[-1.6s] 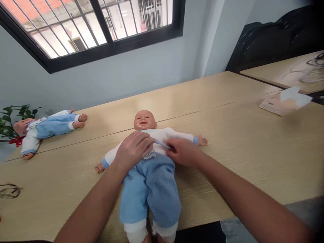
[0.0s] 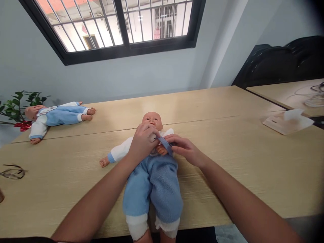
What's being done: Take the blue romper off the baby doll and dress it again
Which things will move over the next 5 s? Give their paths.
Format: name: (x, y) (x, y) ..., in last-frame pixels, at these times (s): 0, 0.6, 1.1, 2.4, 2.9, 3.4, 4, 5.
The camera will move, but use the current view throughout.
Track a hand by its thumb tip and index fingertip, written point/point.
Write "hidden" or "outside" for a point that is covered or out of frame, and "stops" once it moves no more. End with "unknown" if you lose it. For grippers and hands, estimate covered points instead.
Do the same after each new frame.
baby doll in blue romper: (152, 167) (152, 167) (152, 169) (145, 169) (147, 166) (152, 166) (153, 168) (155, 165)
left hand: (156, 136)/(158, 137) (167, 152)/(166, 147) (177, 159)/(177, 153) (132, 121)/(132, 116) (130, 115)/(129, 111) (158, 137)/(159, 128) (158, 136)/(155, 128) (133, 146)/(135, 145)
right hand: (170, 147)/(164, 145) (175, 136)/(175, 142) (172, 136)/(173, 142) (169, 137)/(167, 144) (167, 146)/(164, 149) (169, 142)/(168, 142) (175, 158)/(170, 156) (176, 158)/(175, 148)

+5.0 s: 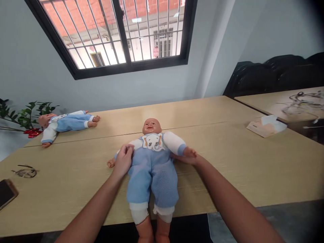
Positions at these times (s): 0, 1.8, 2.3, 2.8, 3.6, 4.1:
baby doll in blue romper: (152, 164) (149, 163) (149, 163) (149, 163) (145, 161) (145, 163)
left hand: (133, 147)/(135, 147) (132, 173)/(135, 169) (133, 177)/(134, 173) (128, 175)/(129, 174) (130, 200)/(133, 201) (129, 192)/(129, 193)

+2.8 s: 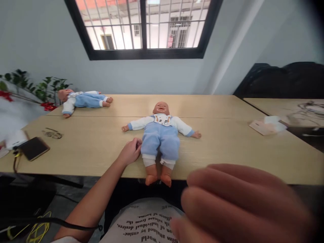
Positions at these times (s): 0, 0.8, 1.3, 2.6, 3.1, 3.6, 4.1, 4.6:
left hand: (141, 145)/(141, 145) (143, 161)/(145, 163) (142, 155)/(142, 157) (140, 158)/(140, 159) (163, 181)/(166, 170) (165, 179)/(162, 175) (164, 182)/(158, 173) (165, 180)/(159, 172)
right hand: (174, 214)/(193, 233) (151, 176)/(146, 169) (153, 173)/(153, 165) (144, 169)/(140, 165) (166, 159)/(165, 155) (163, 164)/(162, 164) (170, 159)/(169, 158) (174, 156)/(174, 151)

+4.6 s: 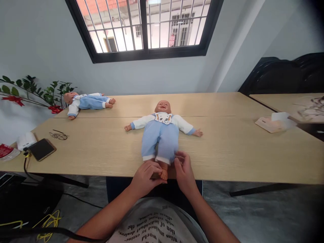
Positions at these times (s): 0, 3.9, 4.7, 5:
baby doll in blue romper: (161, 134) (159, 127) (158, 130) (159, 130)
left hand: (167, 181)/(161, 173) (156, 140)/(162, 144) unknown
right hand: (176, 157)/(177, 152) (167, 139)/(171, 127) (167, 152)/(176, 134) (166, 153)/(176, 135)

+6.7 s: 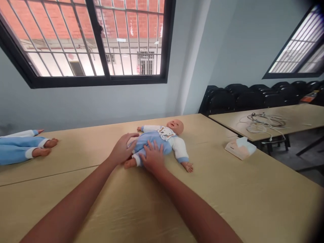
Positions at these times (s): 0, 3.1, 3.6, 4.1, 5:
baby doll in blue romper: (155, 142) (197, 120) stops
baby doll in blue romper: (10, 148) hidden (57, 152) (113, 177) (124, 166)

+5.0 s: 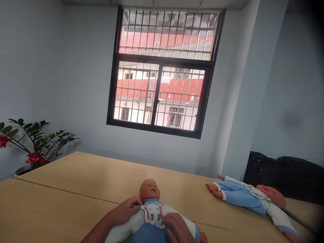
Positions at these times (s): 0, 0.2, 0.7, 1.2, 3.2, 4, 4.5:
baby doll in blue romper: (151, 226) (149, 226) (148, 227) (147, 227) (155, 233) (156, 231) (157, 231)
left hand: (143, 207)/(141, 208) (141, 215)/(140, 210) (142, 212)/(136, 210) outside/(126, 226) outside/(136, 242) outside (132, 233)/(137, 229)

